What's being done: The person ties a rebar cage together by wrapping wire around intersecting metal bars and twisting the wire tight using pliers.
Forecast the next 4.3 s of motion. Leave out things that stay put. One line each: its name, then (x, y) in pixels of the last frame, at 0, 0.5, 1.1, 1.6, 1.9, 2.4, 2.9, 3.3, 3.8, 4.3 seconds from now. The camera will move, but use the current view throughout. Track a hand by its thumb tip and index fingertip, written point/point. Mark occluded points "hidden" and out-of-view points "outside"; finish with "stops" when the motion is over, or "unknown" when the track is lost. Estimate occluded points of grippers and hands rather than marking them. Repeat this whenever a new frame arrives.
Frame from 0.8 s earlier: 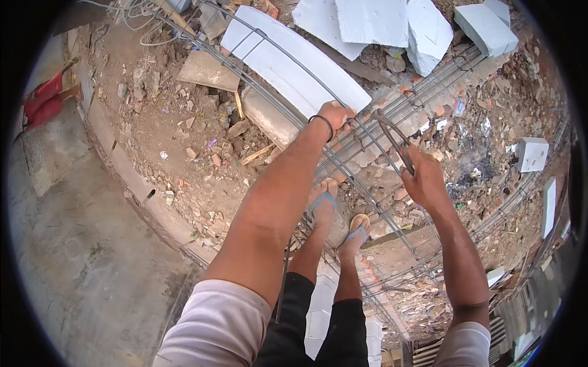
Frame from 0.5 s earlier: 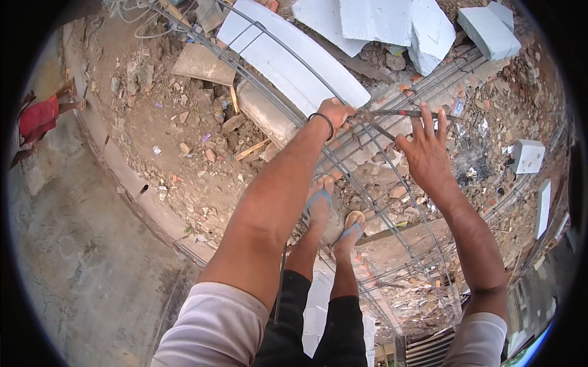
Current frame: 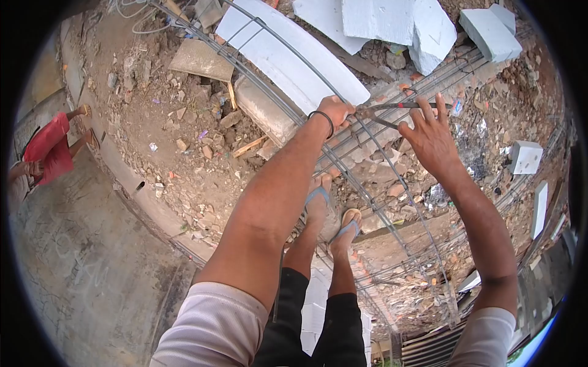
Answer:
long-handled metal pliers: (387, 115) (384, 129) (404, 134) (418, 133) (412, 138) (415, 142) (419, 128) (400, 131) (388, 145) (325, 139)
left hand: (354, 108)/(351, 109) (349, 112)/(339, 99) (398, 141)/(402, 128) (412, 132)/(416, 115) (403, 144)/(411, 132) (404, 145)/(412, 132) (411, 136)/(415, 111) (413, 135)/(383, 117) (388, 126)/(391, 136) (341, 129)/(334, 133)
right hand: (413, 133)/(410, 127) (395, 143)/(401, 139) (422, 141)/(424, 129) (419, 150)/(425, 156) (427, 157)/(429, 141) (433, 145)/(433, 126) (436, 130)/(435, 102) (416, 152)/(424, 162) (404, 172)/(409, 162) (411, 212)/(403, 204)

